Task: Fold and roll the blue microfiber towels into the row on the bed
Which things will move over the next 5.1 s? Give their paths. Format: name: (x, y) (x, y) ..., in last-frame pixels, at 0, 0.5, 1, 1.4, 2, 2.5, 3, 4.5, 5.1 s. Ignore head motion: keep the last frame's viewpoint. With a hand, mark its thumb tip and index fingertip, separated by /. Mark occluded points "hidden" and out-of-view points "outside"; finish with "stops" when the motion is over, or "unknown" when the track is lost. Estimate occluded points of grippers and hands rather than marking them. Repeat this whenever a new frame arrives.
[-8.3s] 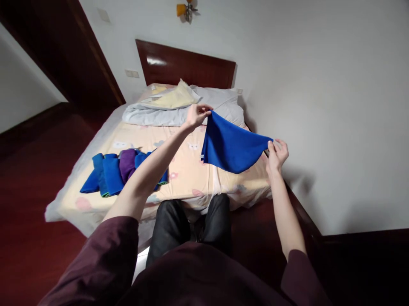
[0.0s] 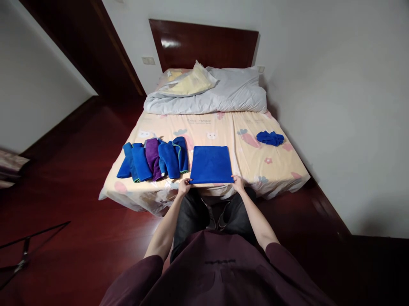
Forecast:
blue microfiber towel: hidden (211, 162) (212, 165) (212, 167) (211, 166) (212, 166) (211, 166) (211, 172) (211, 171)

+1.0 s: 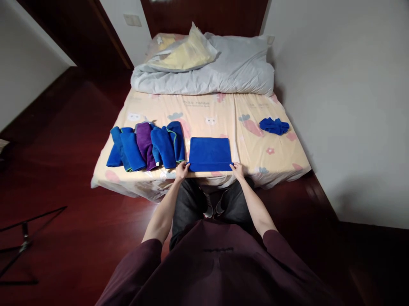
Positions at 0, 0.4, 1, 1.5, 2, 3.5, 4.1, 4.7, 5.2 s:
left hand: (189, 164)/(189, 164) (191, 168)/(189, 168) (189, 168)/(187, 169) (191, 169)/(193, 167) (193, 173)/(198, 166) (190, 168)/(188, 169) (193, 175)/(196, 168) (191, 174)/(197, 168) (189, 171)/(191, 167)
right hand: (230, 164)/(230, 166) (231, 166)/(231, 169) (230, 166)/(230, 167) (231, 165)/(231, 162) (228, 170)/(223, 165) (229, 167)/(231, 170) (226, 172)/(222, 168) (227, 172)/(222, 166) (227, 168)/(226, 166)

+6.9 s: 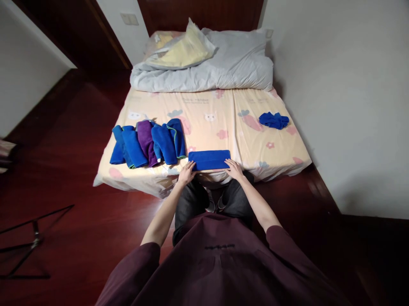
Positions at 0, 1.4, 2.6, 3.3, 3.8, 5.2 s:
blue microfiber towel: (210, 160) (209, 164) (207, 166) (205, 164) (207, 162) (181, 150)
left hand: (195, 171)/(196, 163) (188, 164)/(188, 164) (188, 164)/(188, 166) (200, 169)/(200, 170) (197, 156)/(195, 159) (173, 147)/(168, 140)
right hand: (226, 168)/(223, 162) (228, 161)/(229, 161) (228, 161)/(229, 162) (221, 164)/(219, 159) (221, 168)/(221, 159) (184, 158)/(182, 154)

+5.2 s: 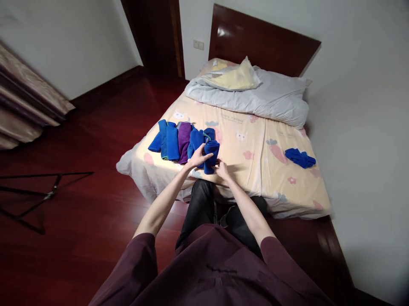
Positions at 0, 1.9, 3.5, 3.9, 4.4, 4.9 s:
blue microfiber towel: (300, 158) (300, 158) (285, 169) (279, 177) (302, 191) (321, 271)
left hand: (213, 155)/(210, 148) (219, 197)/(225, 189) unknown
right hand: (212, 167)/(212, 162) (220, 180)/(223, 169) (272, 184)/(269, 183) (278, 189)/(277, 184) (298, 193)/(294, 190) (338, 248)/(326, 242)

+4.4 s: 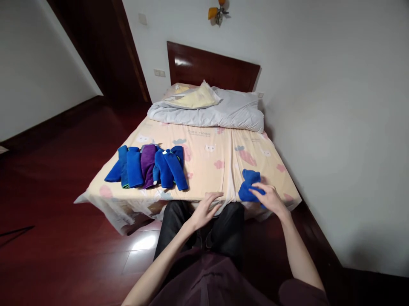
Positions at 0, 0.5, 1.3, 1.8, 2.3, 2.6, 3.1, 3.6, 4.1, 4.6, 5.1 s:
blue microfiber towel: (251, 187) (250, 260) (222, 232) (214, 210) (203, 205) (218, 207) (233, 197) (235, 192) (243, 196) (242, 156) (238, 160)
left hand: (221, 207)/(224, 199) (246, 243)/(242, 238) (220, 226)/(216, 226) (167, 216)/(168, 219) (137, 199)/(140, 201) (137, 190)/(148, 187) (160, 173)/(162, 174) (171, 167)/(171, 167) (174, 174)/(173, 173) (194, 138)/(195, 139) (190, 174)/(193, 173)
right hand: (252, 189)/(250, 187) (274, 232)/(264, 229) (262, 220)/(250, 218) (260, 213)/(269, 220) (265, 228)/(274, 228) (271, 214)/(277, 216) (291, 198)/(291, 198) (309, 196)/(307, 195) (311, 196)/(309, 195) (296, 157)/(294, 156) (275, 179)/(271, 177)

